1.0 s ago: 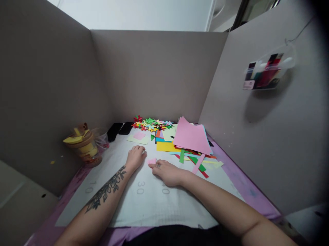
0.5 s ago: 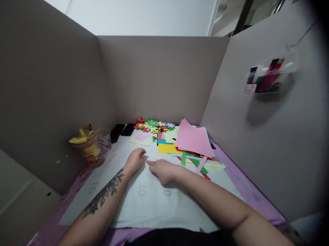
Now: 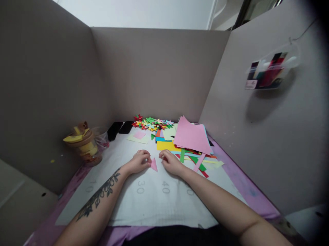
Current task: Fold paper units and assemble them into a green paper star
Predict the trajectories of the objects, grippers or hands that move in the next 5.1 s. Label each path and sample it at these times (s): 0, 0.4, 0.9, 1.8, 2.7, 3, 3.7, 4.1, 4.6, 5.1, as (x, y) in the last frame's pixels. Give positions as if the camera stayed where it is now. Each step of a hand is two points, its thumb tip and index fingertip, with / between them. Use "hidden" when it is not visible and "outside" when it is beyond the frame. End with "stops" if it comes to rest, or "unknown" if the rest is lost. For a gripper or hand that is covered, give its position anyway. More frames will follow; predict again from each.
small folded pink paper unit: (154, 165) (154, 154) (152, 155) (154, 157) (155, 157) (155, 158) (153, 157) (153, 157) (160, 152) (159, 156)
left hand: (150, 164)/(150, 163) (150, 156)/(150, 157) (155, 158)/(152, 150) (152, 158)/(153, 159) (153, 158)/(153, 159) (154, 159)/(154, 160) (156, 159)/(156, 159) (153, 156)/(154, 158) (154, 157)/(154, 153) (157, 161)/(156, 159)
right hand: (165, 161)/(160, 158) (158, 159)/(160, 162) (157, 158)/(160, 163) (160, 160)/(157, 158) (160, 158)/(159, 159) stops

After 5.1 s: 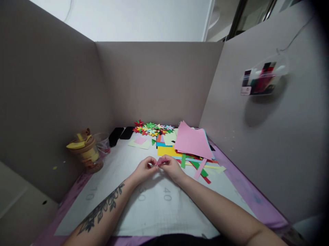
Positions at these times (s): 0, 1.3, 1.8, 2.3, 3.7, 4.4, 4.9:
left hand: (158, 167)/(157, 165) (156, 163)/(157, 163) (158, 164)/(156, 163) (158, 165)/(156, 163) (158, 162)/(155, 158) (155, 165)/(159, 163) (155, 169)/(160, 161)
right hand: (158, 165)/(160, 163) (159, 164)/(160, 161) (158, 162)/(161, 163) (157, 162)/(159, 162) (161, 164)/(160, 164) stops

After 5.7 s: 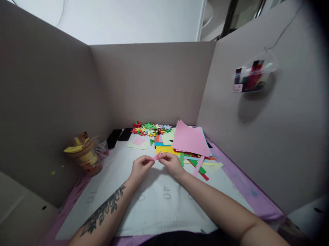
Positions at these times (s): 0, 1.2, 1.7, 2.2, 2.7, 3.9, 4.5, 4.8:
small folded pink paper unit: (157, 158) (150, 155) (156, 161) (159, 163) (160, 164) (158, 163) (159, 167) (159, 168)
left hand: (153, 162)/(153, 162) (149, 156)/(149, 158) (155, 160)/(156, 161) (155, 162)/(156, 160) (156, 163)/(156, 165) (156, 162)/(157, 163) (158, 166)/(159, 168) (158, 167)/(159, 168)
right hand: (159, 159)/(159, 159) (159, 160)/(163, 157) (158, 161)/(160, 160) (163, 160)/(158, 155) (162, 156)/(162, 160) (160, 161)/(160, 162) (160, 165)/(159, 167) (161, 166)/(161, 167)

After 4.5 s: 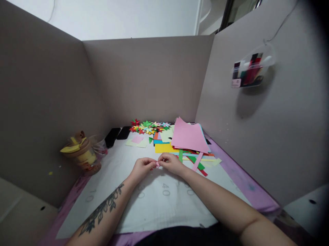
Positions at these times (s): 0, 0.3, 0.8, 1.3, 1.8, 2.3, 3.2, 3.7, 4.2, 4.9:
small folded pink paper unit: (158, 165) (158, 165) (159, 165) (156, 164) (155, 164) (155, 164) (154, 162) (154, 164) (153, 166) (145, 151)
left hand: (157, 163)/(158, 165) (157, 164)/(158, 166) (157, 163)/(157, 166) (155, 162)/(155, 164) (158, 165)/(155, 160) (152, 159)/(152, 164) (155, 161)/(153, 157) (153, 162)/(151, 156) (152, 162)/(151, 156) (144, 157)/(143, 153)
right hand: (158, 163)/(158, 164) (159, 164)/(159, 165) (159, 161)/(159, 162) (159, 161)/(158, 160) (159, 160)/(160, 157) (158, 161)/(159, 158) (157, 161)/(158, 157) (159, 161)/(158, 157) (157, 163)/(158, 158) (153, 148)/(151, 149)

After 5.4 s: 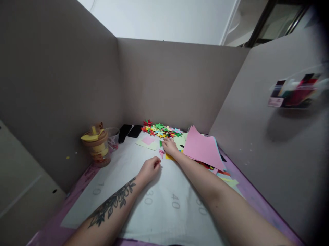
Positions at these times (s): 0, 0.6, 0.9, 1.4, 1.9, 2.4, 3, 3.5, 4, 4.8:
folded green paper unit: (161, 143) (156, 157) (155, 156) (159, 154) stops
small pink paper square: (149, 140) (149, 140) (149, 140) (149, 140) (151, 136) (142, 149) (135, 146) (134, 148) (135, 154) (135, 154)
pale green paper rectangle: (147, 144) (147, 144) (147, 144) (147, 144) (147, 144) (147, 144) (147, 144) (147, 142) (156, 159) (168, 166)
left hand: (159, 165)/(162, 164) (152, 161)/(154, 159) (152, 162)/(155, 160) (155, 163)/(156, 164) (156, 163)/(157, 164) (145, 149)/(140, 146) (133, 150)/(130, 145) (132, 151)/(126, 146) (154, 153)/(154, 148) (171, 168)/(168, 157)
right hand: (163, 143)/(161, 145) (158, 164)/(154, 155) (156, 166)/(153, 157) (150, 143)/(149, 146) (147, 143)/(148, 140) (148, 149)/(148, 146) (154, 143)/(154, 144) (149, 148)/(149, 147) (168, 172)/(159, 165) (174, 164)/(178, 168)

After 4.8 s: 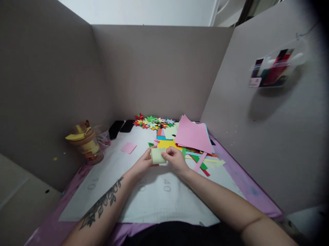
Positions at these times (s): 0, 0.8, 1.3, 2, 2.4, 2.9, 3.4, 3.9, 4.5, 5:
left hand: (159, 157)/(158, 147) (161, 159)/(159, 152) (161, 160)/(160, 152) (162, 160)/(160, 154) (161, 161)/(158, 153) (156, 156)/(152, 150) (152, 151)/(151, 156) (149, 150)/(150, 153) (154, 154)/(153, 150) (157, 158)/(154, 154)
right hand: (163, 153)/(168, 156) (163, 152)/(169, 154) (164, 151)/(169, 152) (164, 151)/(166, 151) (161, 154)/(164, 151) (163, 155)/(164, 149) (162, 157)/(165, 150) (161, 157)/(164, 151) (165, 155)/(165, 149) (165, 153)/(164, 147)

